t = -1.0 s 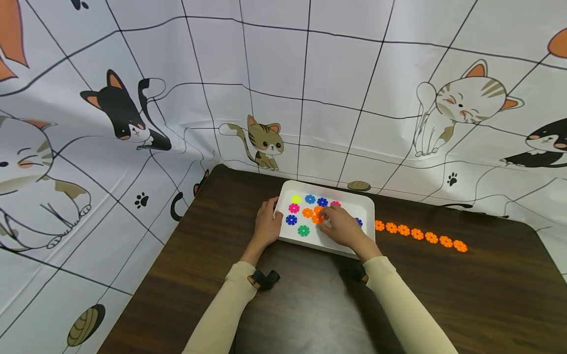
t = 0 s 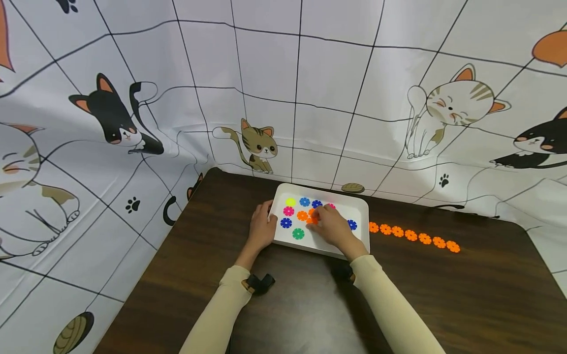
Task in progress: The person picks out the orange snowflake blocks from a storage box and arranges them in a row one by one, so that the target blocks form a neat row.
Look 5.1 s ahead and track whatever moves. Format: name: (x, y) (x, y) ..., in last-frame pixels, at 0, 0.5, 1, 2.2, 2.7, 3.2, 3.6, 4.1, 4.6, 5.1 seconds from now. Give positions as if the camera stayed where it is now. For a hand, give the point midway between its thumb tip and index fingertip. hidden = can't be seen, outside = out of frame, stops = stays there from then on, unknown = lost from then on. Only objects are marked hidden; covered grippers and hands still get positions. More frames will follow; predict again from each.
orange snowflake block: (311, 220) (313, 222) (321, 222) (361, 223) (376, 228) (388, 230) (399, 233) (415, 236) (433, 241) (451, 245)
right hand: (307, 222) (309, 223) (316, 223) (355, 224) (369, 227) (381, 229) (391, 232) (406, 236) (424, 240) (442, 243)

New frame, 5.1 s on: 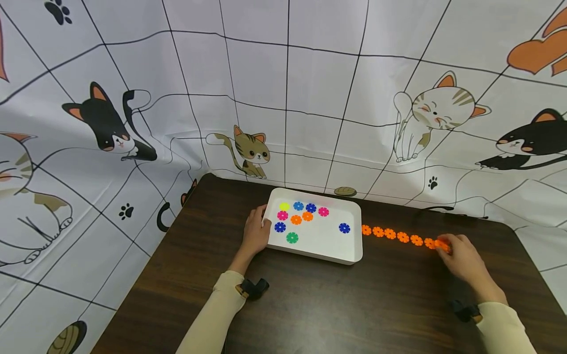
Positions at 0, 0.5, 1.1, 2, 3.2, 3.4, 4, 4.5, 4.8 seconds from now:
orange snowflake block: (440, 245) (453, 248) (459, 250) stops
right hand: (433, 244) (446, 245) (453, 248) (447, 240) (391, 229) (382, 228) (356, 223) (338, 221) (329, 221)

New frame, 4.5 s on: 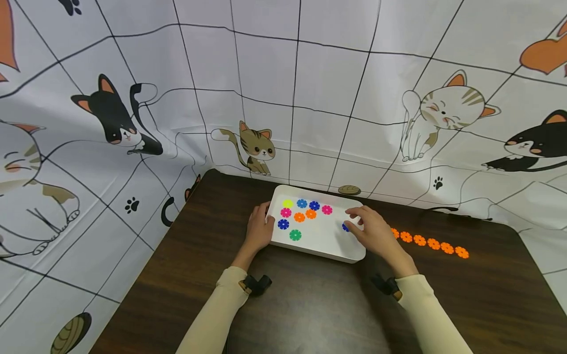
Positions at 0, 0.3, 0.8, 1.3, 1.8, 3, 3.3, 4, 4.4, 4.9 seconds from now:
orange snowflake block: (311, 214) (311, 214) (311, 214) (311, 214) (311, 214) (311, 219) (312, 219) (322, 221) (332, 223) (345, 224)
right hand: (342, 219) (332, 219) (321, 219) (312, 218) (306, 218) (307, 219) (310, 219) (318, 222) (328, 224) (341, 225)

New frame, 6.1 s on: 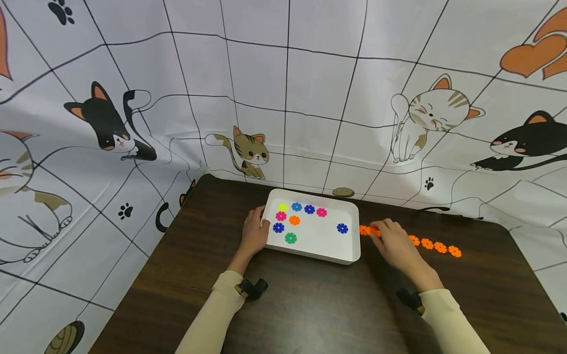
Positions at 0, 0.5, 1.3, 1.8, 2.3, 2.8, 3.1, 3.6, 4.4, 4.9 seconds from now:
orange snowflake block: (374, 231) (387, 233) (416, 237) (441, 243) (453, 245) (465, 248) (468, 250) (468, 252) hidden hidden
right hand: (367, 231) (381, 233) (410, 238) (435, 243) (448, 245) (462, 248) (465, 250) (467, 251) (450, 243) (425, 238)

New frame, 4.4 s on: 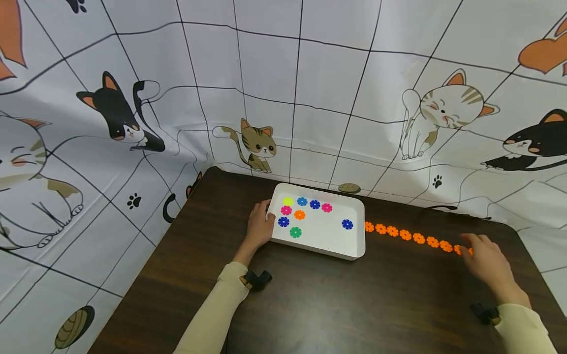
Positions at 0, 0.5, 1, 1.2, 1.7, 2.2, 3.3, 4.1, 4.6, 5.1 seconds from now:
right hand: (456, 242) (431, 236) (403, 227) (391, 224) (370, 220) (353, 218) (315, 218) (297, 218) stops

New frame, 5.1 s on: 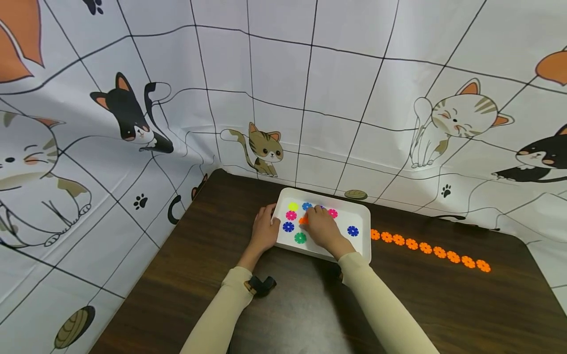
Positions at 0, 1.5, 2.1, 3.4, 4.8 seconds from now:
orange snowflake block: (303, 221) (333, 224) (356, 226) (398, 241) (453, 253)
right hand: (302, 223) (328, 224) (352, 228) (391, 240) (444, 251)

